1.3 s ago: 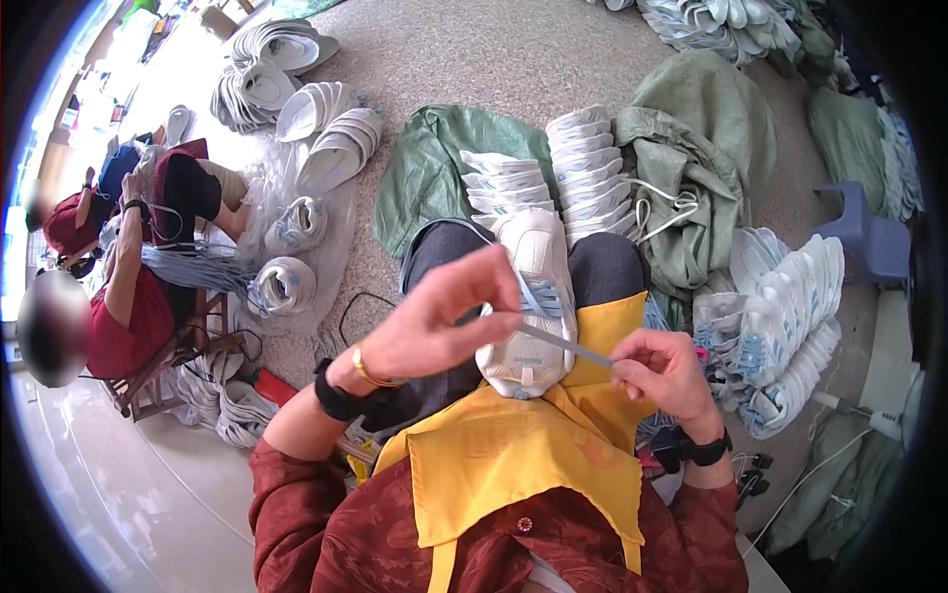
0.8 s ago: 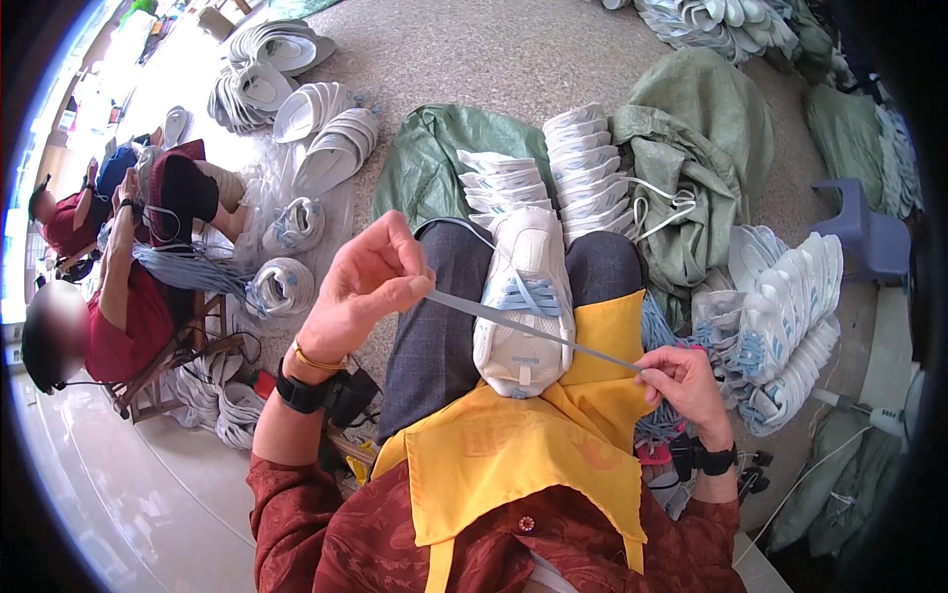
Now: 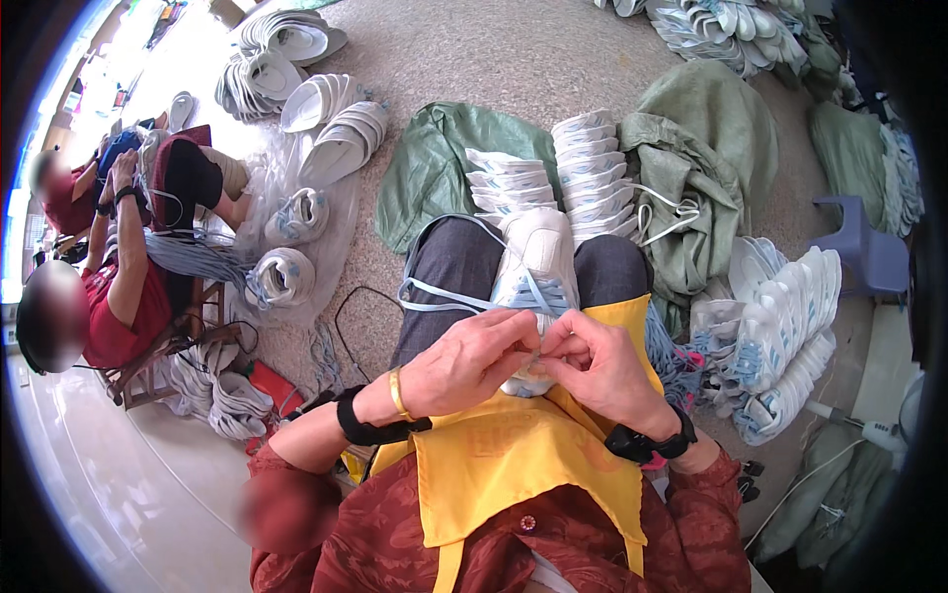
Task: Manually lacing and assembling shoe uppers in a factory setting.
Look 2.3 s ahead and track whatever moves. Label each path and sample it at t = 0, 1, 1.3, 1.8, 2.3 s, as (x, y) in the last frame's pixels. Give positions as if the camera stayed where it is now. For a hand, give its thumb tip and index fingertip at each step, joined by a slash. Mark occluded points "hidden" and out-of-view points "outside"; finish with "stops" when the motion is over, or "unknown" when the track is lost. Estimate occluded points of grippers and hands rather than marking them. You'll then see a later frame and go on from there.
left hand: (523, 356)/(528, 350) (513, 332)/(510, 324) (514, 334)/(517, 320) (527, 332)/(527, 323) (532, 323)/(529, 318)
right hand: (536, 364)/(548, 350) (551, 383)/(536, 369) (552, 382)/(538, 370) (553, 374)/(541, 367) (554, 335)/(560, 325)

